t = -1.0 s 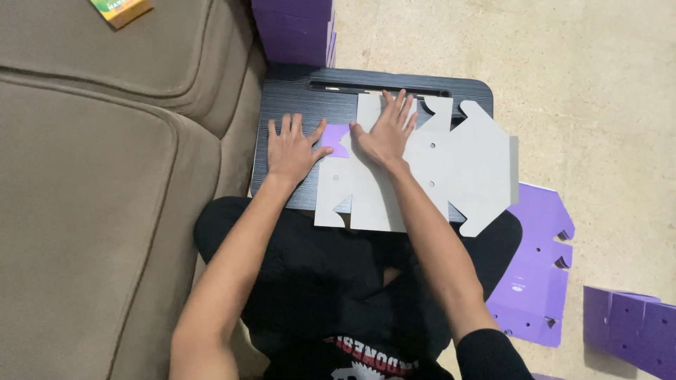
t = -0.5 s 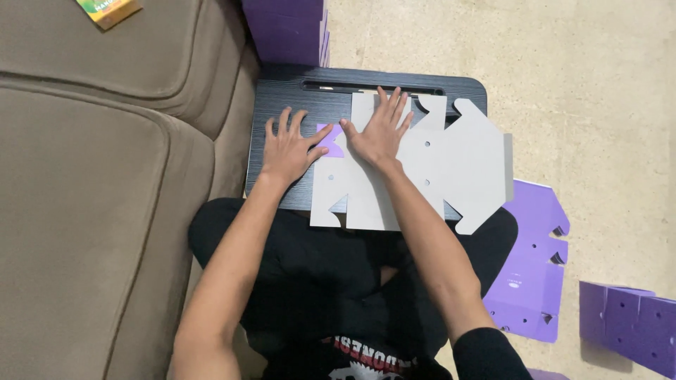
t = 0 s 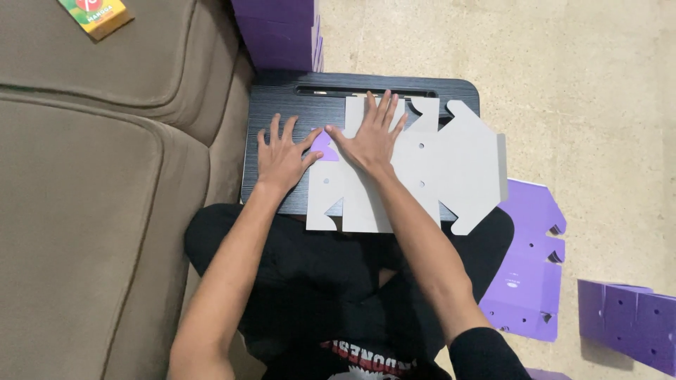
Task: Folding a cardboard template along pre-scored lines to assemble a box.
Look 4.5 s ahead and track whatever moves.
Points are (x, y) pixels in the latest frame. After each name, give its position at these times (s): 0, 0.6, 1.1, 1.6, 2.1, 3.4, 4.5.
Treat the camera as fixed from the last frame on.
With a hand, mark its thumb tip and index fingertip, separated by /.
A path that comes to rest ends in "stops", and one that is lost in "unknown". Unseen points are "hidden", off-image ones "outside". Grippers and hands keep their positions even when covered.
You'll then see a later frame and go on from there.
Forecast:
gray and purple cardboard box template: (405, 165) (403, 164) (403, 164) (403, 164) (394, 162) (401, 148) (399, 149)
left hand: (322, 152)/(320, 132) (322, 152)/(319, 133) (322, 151)/(318, 132) (317, 164)/(315, 136) (302, 112)/(289, 98) (375, 164)/(371, 149) (366, 170)/(363, 170)
right hand: (325, 126)/(369, 92) (342, 127)/(367, 93) (339, 131)/(366, 89) (426, 186)/(419, 175) (413, 241)/(412, 213) (434, 191)/(431, 184) (438, 187)/(446, 180)

